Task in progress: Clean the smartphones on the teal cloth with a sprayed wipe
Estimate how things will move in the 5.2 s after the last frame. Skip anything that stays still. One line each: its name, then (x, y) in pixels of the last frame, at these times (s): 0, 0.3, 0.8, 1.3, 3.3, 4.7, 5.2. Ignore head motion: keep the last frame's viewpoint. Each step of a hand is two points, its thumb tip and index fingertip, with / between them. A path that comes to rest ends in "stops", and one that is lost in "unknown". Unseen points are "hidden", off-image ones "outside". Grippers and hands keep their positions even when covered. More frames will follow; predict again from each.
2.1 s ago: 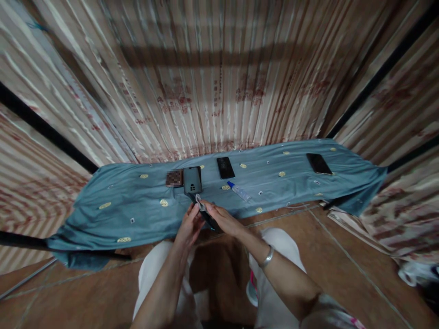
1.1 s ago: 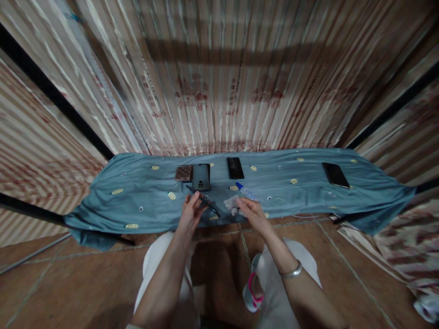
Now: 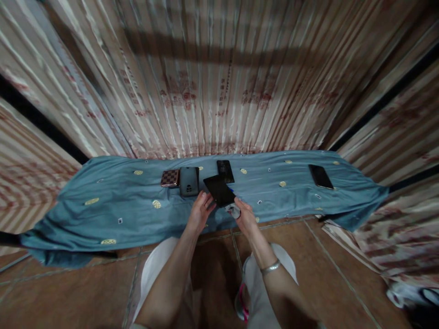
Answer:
black smartphone: (219, 190) (226, 185) (227, 182) (230, 178) (225, 171) stops
white wipe: (233, 210) (232, 203) (231, 198) (235, 193) (236, 185) hidden hidden
left hand: (206, 193)/(206, 192) (219, 199)/(217, 194) (225, 194)/(221, 191) (227, 188)/(223, 185) (224, 185)/(220, 181) (187, 191)/(186, 188) (184, 192)/(180, 185)
right hand: (234, 196)/(234, 203) (235, 190)/(236, 197) (238, 186)/(235, 193) (238, 184)/(237, 185) (236, 174)/(236, 177) (220, 175)/(235, 168) (219, 176)/(232, 168)

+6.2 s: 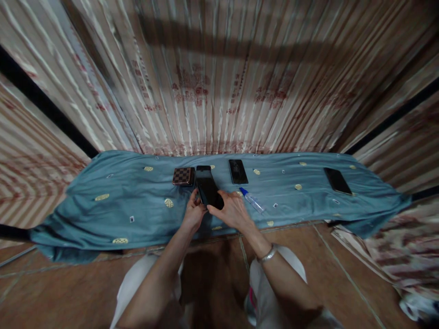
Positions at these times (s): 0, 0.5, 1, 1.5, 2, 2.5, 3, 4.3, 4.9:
black smartphone: (209, 191) (210, 192) (209, 192) (207, 194) (208, 196) (209, 195) (211, 199) (210, 192) (222, 200)
white wipe: hidden hidden hidden hidden (233, 190) (228, 203) (223, 217) (224, 221) (226, 221)
left hand: (208, 206)/(201, 189) (213, 216)/(202, 191) (216, 213)/(201, 189) (211, 213)/(202, 188) (205, 215)/(199, 190) (208, 210)/(203, 187) (213, 209)/(209, 192) (211, 213)/(201, 186) (220, 221)/(212, 193)
right hand: (209, 205)/(218, 193) (208, 204)/(218, 194) (208, 203)/(215, 198) (204, 199)/(215, 198) (231, 178)/(232, 184) (215, 207)/(213, 202) (218, 211)/(219, 204) (221, 207)/(231, 215) (229, 193)/(236, 202)

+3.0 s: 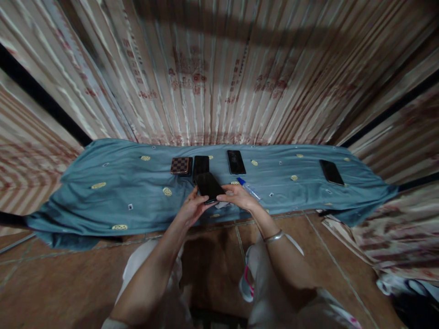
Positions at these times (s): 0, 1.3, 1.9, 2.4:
black smartphone: (209, 187) (207, 181) (219, 189) (207, 180)
left hand: (211, 197)/(207, 181) (208, 200)/(199, 176) (217, 208)/(210, 182) (209, 199)/(201, 176)
right hand: (216, 199)/(216, 193) (218, 195)/(228, 203) (227, 181)/(233, 191) (218, 196)/(227, 204)

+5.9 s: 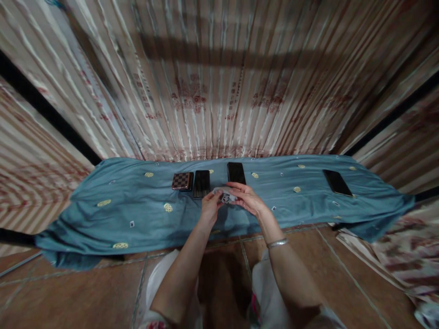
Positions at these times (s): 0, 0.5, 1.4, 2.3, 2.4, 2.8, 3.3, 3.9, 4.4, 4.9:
white wipe: (226, 196) (214, 208) (200, 211) (201, 214) (202, 215) (209, 211) (220, 214) (217, 210) (225, 206) (230, 200)
clear spray bottle with blue top: (249, 200) (248, 199) (218, 213) (214, 217) (215, 218) (243, 204) (257, 207) stops
left hand: (225, 189)/(222, 191) (208, 196)/(208, 200) (206, 221)/(204, 207) (207, 227)/(208, 213) (208, 226)/(208, 213) (211, 222)/(212, 208) (218, 225)/(222, 209) (215, 212)/(213, 202) (208, 198)/(200, 186) (212, 194)/(200, 183)
right hand: (228, 191)/(226, 184) (244, 200)/(246, 195) (212, 217)/(208, 200) (211, 220)/(205, 212) (212, 220)/(205, 211) (240, 207)/(238, 198) (228, 197)/(219, 206) (222, 202)/(221, 203) (229, 203)/(231, 202) (234, 196)/(234, 194)

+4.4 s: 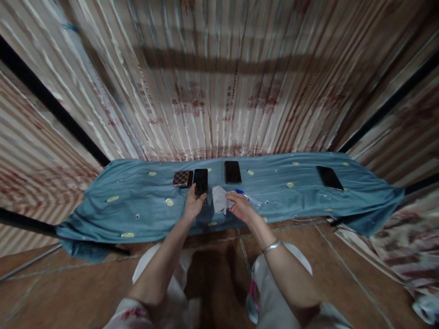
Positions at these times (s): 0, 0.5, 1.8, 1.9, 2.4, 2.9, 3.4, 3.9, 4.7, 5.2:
white-backed smartphone: (200, 181) (202, 178) (207, 190) (205, 192) (209, 197) (203, 190) (212, 200) (206, 194) (207, 193) (211, 196)
white wipe: (219, 199) (224, 194) (230, 191) (229, 191) (228, 184) (196, 194) (216, 175) (217, 178) (210, 185) (218, 179)
left hand: (205, 194)/(198, 183) (210, 190)/(199, 180) (206, 199)/(204, 192) (202, 199)/(203, 193) (200, 204)/(209, 196) (196, 200)/(201, 196) (208, 207)/(212, 193) (197, 202)/(205, 190) (198, 201)/(206, 189) (203, 204)/(210, 192)
right hand: (223, 196)/(225, 195) (228, 190)/(228, 189) (234, 188)/(235, 186) (234, 188)/(235, 186) (228, 184)/(226, 182) (207, 211)/(193, 195) (221, 194)/(216, 174) (219, 192)/(215, 177) (211, 196)/(209, 183) (218, 188)/(218, 178)

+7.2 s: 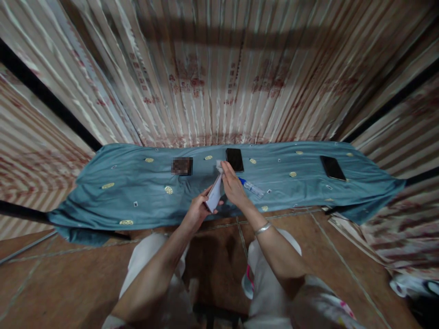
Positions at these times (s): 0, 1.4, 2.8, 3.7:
white-backed smartphone: (215, 192) (202, 177) (213, 187) (201, 180)
white wipe: (219, 166) (201, 183) (220, 171) (205, 183)
left hand: (210, 198)/(216, 184) (208, 189)/(205, 178) (208, 198)/(210, 187) (191, 182)/(204, 178)
right hand: (224, 175)/(220, 162) (209, 192)/(200, 180) (220, 170)/(217, 165) (209, 193)/(206, 181)

